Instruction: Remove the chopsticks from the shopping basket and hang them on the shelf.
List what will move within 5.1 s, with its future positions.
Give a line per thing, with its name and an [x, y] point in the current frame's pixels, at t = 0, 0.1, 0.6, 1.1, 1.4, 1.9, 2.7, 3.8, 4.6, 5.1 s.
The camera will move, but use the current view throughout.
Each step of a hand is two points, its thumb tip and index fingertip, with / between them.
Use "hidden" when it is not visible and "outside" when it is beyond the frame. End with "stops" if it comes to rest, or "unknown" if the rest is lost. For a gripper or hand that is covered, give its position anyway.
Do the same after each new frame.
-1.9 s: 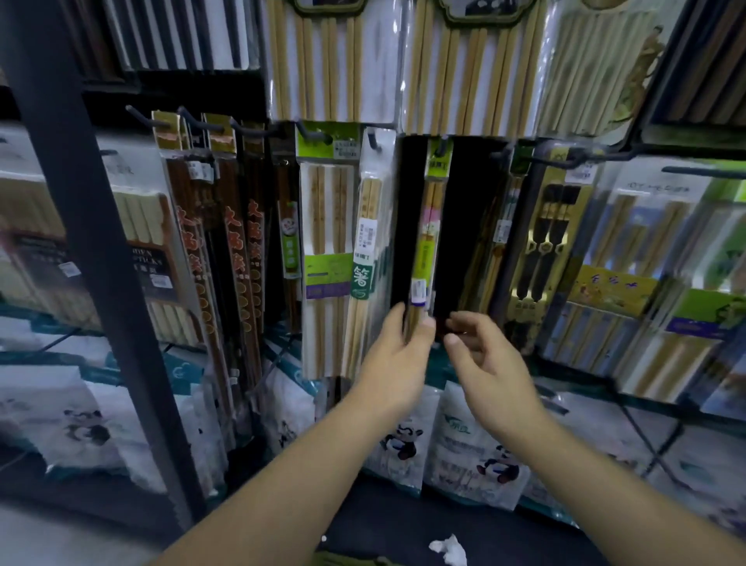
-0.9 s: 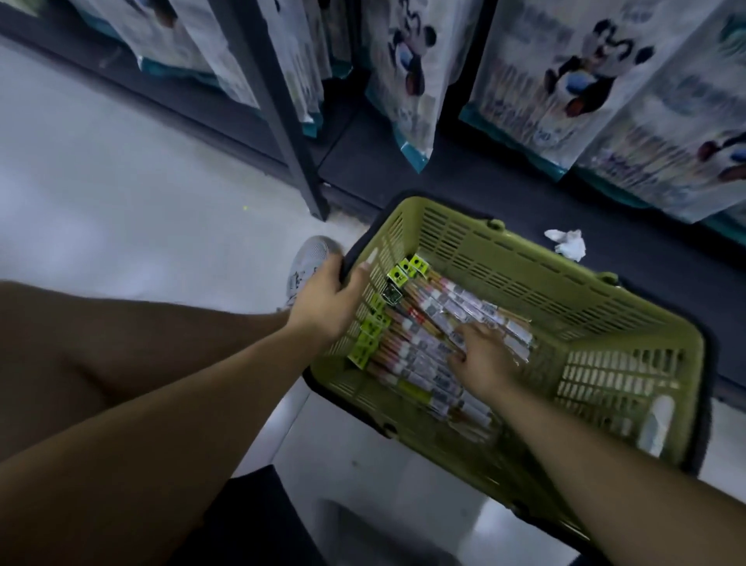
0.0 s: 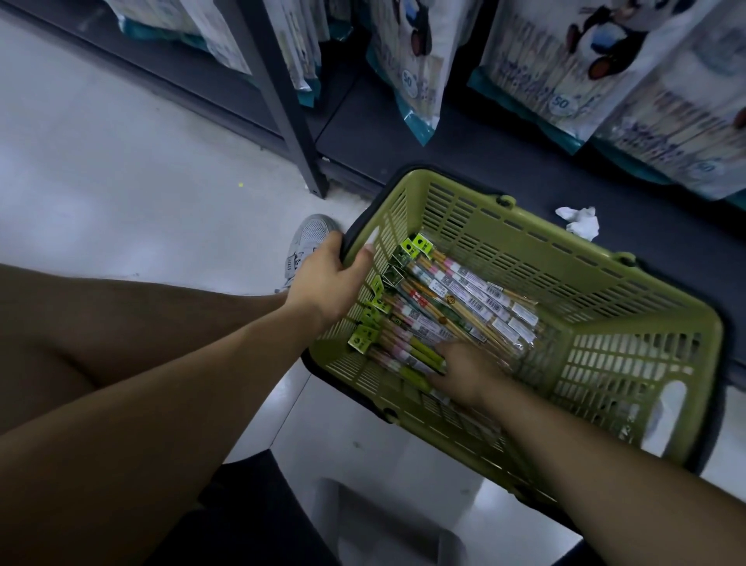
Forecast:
bunch of green-tagged chopstick packs: [431, 359] [433, 360] [435, 277] [338, 256] [339, 279] [341, 277] [364, 289] [337, 268] stops
small bundle of green-tagged chopstick packs: hidden hidden hidden hidden [427, 363] [428, 368] [414, 306] hidden hidden hidden
left hand: [369, 243]/[357, 256] [369, 244]/[357, 257] [384, 242]/[359, 225] [348, 202]/[349, 221] [375, 243]/[366, 253] [377, 240]/[369, 245] [417, 246]/[406, 256] [362, 237]/[353, 232] [363, 235]/[356, 230] [363, 237]/[362, 235]
right hand: [425, 373]/[430, 357] [430, 374]/[433, 354] [427, 300]/[430, 305] [413, 310]/[416, 324] [420, 383]/[423, 361] [424, 383]/[425, 374] [399, 277]/[391, 266] [471, 303]/[473, 290] [466, 299]/[477, 283] [473, 291]/[482, 281]

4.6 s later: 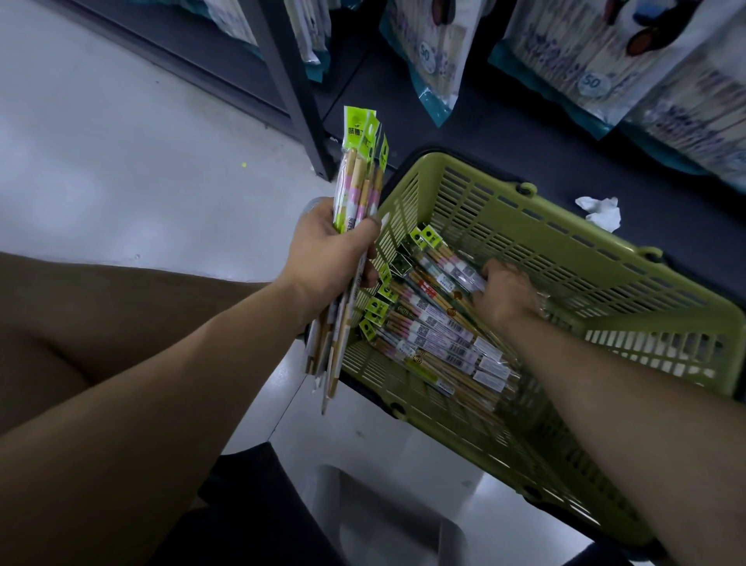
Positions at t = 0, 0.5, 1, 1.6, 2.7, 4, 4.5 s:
bunch of green-tagged chopstick packs: [346, 254] [346, 256] [415, 278] [627, 191] hidden hidden hidden
small bundle of green-tagged chopstick packs: [478, 282] [489, 279] [494, 327] hidden hidden hidden hidden
left hand: [373, 222]/[366, 216] [373, 224]/[372, 222] [469, 244]/[456, 233] outside unknown
right hand: [476, 290]/[488, 274] [484, 282]/[493, 272] [448, 262]/[451, 261] outside unknown

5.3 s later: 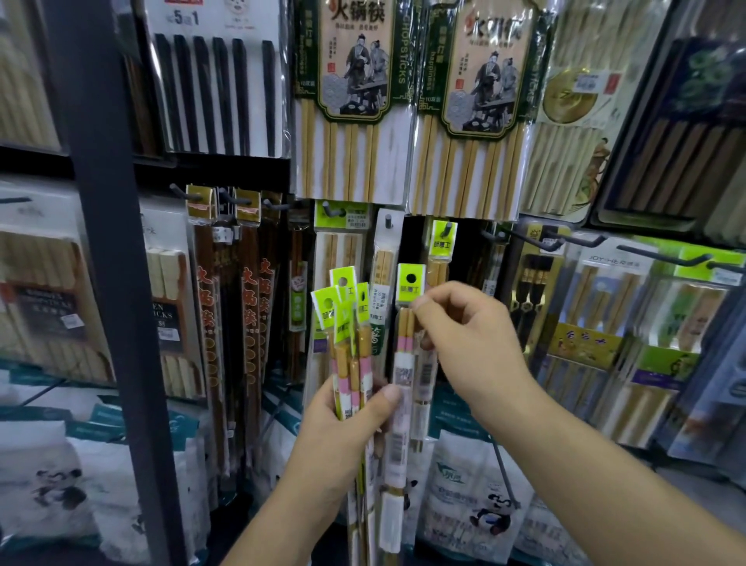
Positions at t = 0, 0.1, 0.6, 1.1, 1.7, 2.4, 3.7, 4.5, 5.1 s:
bunch of green-tagged chopstick packs: [356, 418] [352, 417] [360, 424] [363, 427] [354, 429] [360, 428] [352, 431] [358, 435] [371, 448]
green-tagged chopstick pack: [400, 408] [417, 378] [431, 359] [422, 342] hidden hidden hidden hidden hidden
green-tagged chopstick pack: hidden hidden hidden hidden [422, 364] [428, 342] [420, 345] [420, 345] hidden
green-tagged chopstick pack: hidden hidden hidden hidden hidden hidden [440, 365] [436, 363] [421, 349]
left hand: [405, 385]/[388, 384] [395, 385]/[383, 392] [376, 374]/[382, 399] [408, 394]/[385, 402] [377, 395]/[385, 395] [390, 403]/[392, 386] [378, 386]/[374, 395] [380, 386]/[379, 394] [393, 386]/[398, 392]
right hand: [416, 299]/[411, 317] [434, 275]/[427, 292] [458, 239]/[450, 272] [403, 297]/[410, 326] [448, 248]/[431, 275] [449, 263]/[453, 290] [457, 240]/[448, 268] [450, 248]/[443, 277] [395, 316]/[391, 327]

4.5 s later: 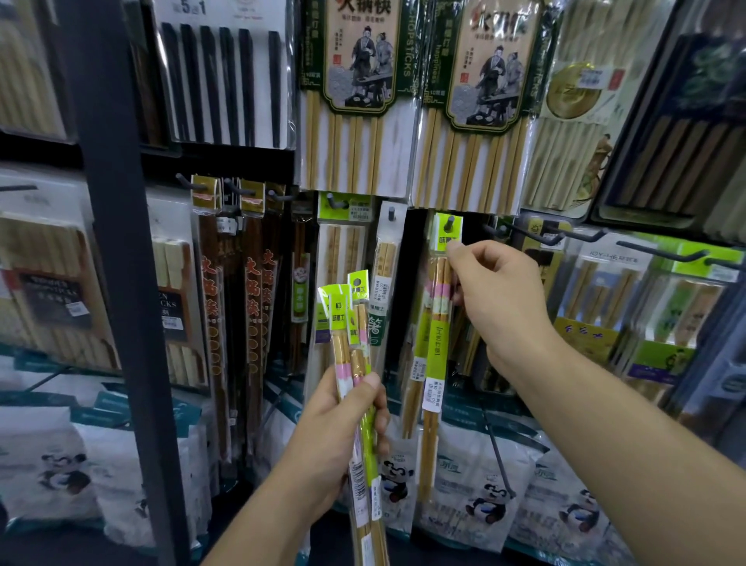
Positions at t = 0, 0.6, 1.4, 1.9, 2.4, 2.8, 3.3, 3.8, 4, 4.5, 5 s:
bunch of green-tagged chopstick packs: [359, 422] [371, 434] [357, 431] [361, 434] [364, 432] [351, 428] [353, 425] [364, 416] stops
green-tagged chopstick pack: [436, 354] [422, 339] [422, 339] hidden hidden hidden hidden hidden hidden hidden hidden
green-tagged chopstick pack: hidden [391, 393] [438, 363] [424, 330] [424, 330] hidden hidden hidden hidden hidden hidden
green-tagged chopstick pack: hidden [381, 452] [367, 443] [374, 445] [395, 440] [432, 334] [426, 338] [427, 310] hidden hidden hidden
green-tagged chopstick pack: hidden hidden hidden hidden hidden hidden hidden [376, 428] [384, 417] [432, 361] [434, 354]
left hand: [381, 375]/[380, 383] [394, 375]/[398, 381] [368, 375]/[377, 382] [376, 378]/[381, 379] [386, 374]/[389, 376] [375, 372]/[372, 390] [361, 372]/[368, 374] [383, 377]/[395, 375] [379, 373]/[393, 368] [378, 375]/[386, 382] [379, 378]/[386, 382]
right hand: [452, 241]/[445, 270] [396, 307]/[393, 318] [456, 239]/[439, 266] [445, 275]/[451, 290] [391, 318]/[386, 335] [464, 220]/[451, 244] [459, 238]/[454, 265] [395, 310]/[390, 331] [414, 295]/[409, 328] [459, 231]/[448, 266] [454, 235]/[443, 270]

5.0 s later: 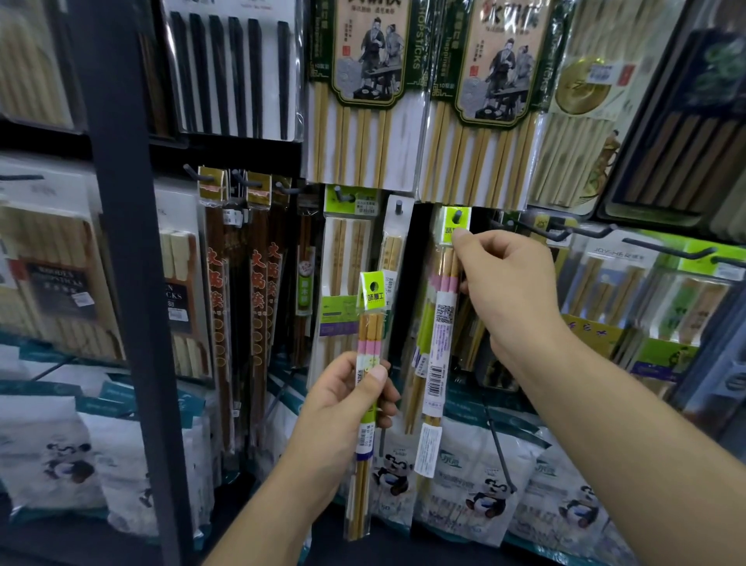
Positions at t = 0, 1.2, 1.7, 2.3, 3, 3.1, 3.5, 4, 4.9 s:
bunch of green-tagged chopstick packs: [366, 408] [363, 405] [364, 406] [391, 393] [424, 339] [425, 339] [416, 323] [405, 320] [410, 309]
green-tagged chopstick pack: hidden [415, 349] [426, 356] [428, 341] hidden hidden hidden hidden hidden
left hand: [385, 371]/[391, 375] [378, 362]/[400, 368] [370, 367]/[394, 367] [408, 365]/[419, 345] [420, 378]/[423, 344] [422, 377]/[422, 339] [456, 305]/[420, 275] [442, 241]/[427, 242] [434, 377]/[395, 356]
right hand: [461, 229]/[449, 265] [461, 235]/[439, 261] [460, 226]/[447, 260] [419, 279]/[411, 295] [463, 226]/[455, 263] [464, 241]/[457, 267] [454, 294]/[458, 260] [450, 266]/[438, 250] [448, 391]/[435, 374]

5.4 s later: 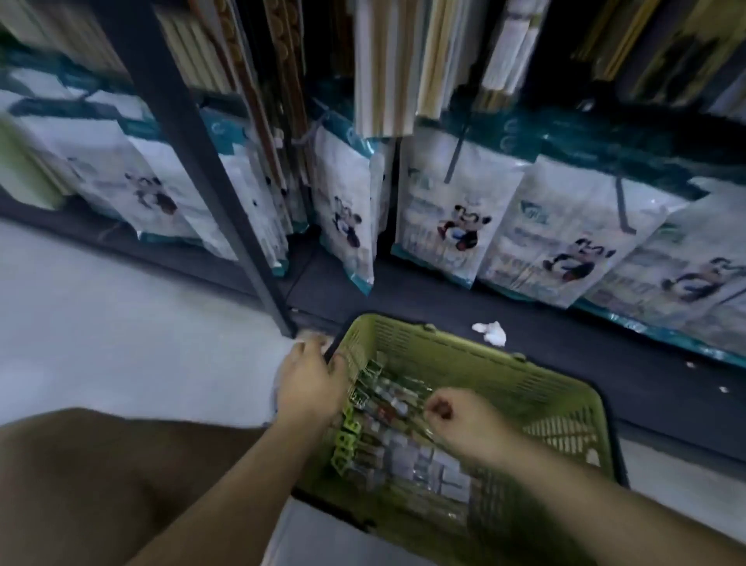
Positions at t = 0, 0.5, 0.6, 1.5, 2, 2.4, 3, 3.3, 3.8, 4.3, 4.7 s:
bunch of green-tagged chopstick packs: [408, 449] [400, 445] [398, 447] [404, 438] [406, 445] [415, 420] [314, 374] [301, 406] [305, 401] stops
left hand: [338, 353]/[327, 349] [320, 370]/[324, 392] [320, 369]/[321, 393] [329, 370]/[323, 389] [331, 371]/[327, 383] [335, 377]/[327, 381] [313, 350]/[321, 360] [320, 365]/[318, 378] [327, 364]/[325, 379] stops
right hand: [424, 414]/[422, 415] [406, 450]/[406, 445] [405, 455]/[403, 446] [409, 446]/[409, 434] [410, 450]/[410, 436] [410, 426]/[415, 424] [343, 413]/[342, 424] [403, 482]/[404, 472] [404, 493]/[401, 488] [390, 500]/[396, 500] [401, 506]/[407, 506]

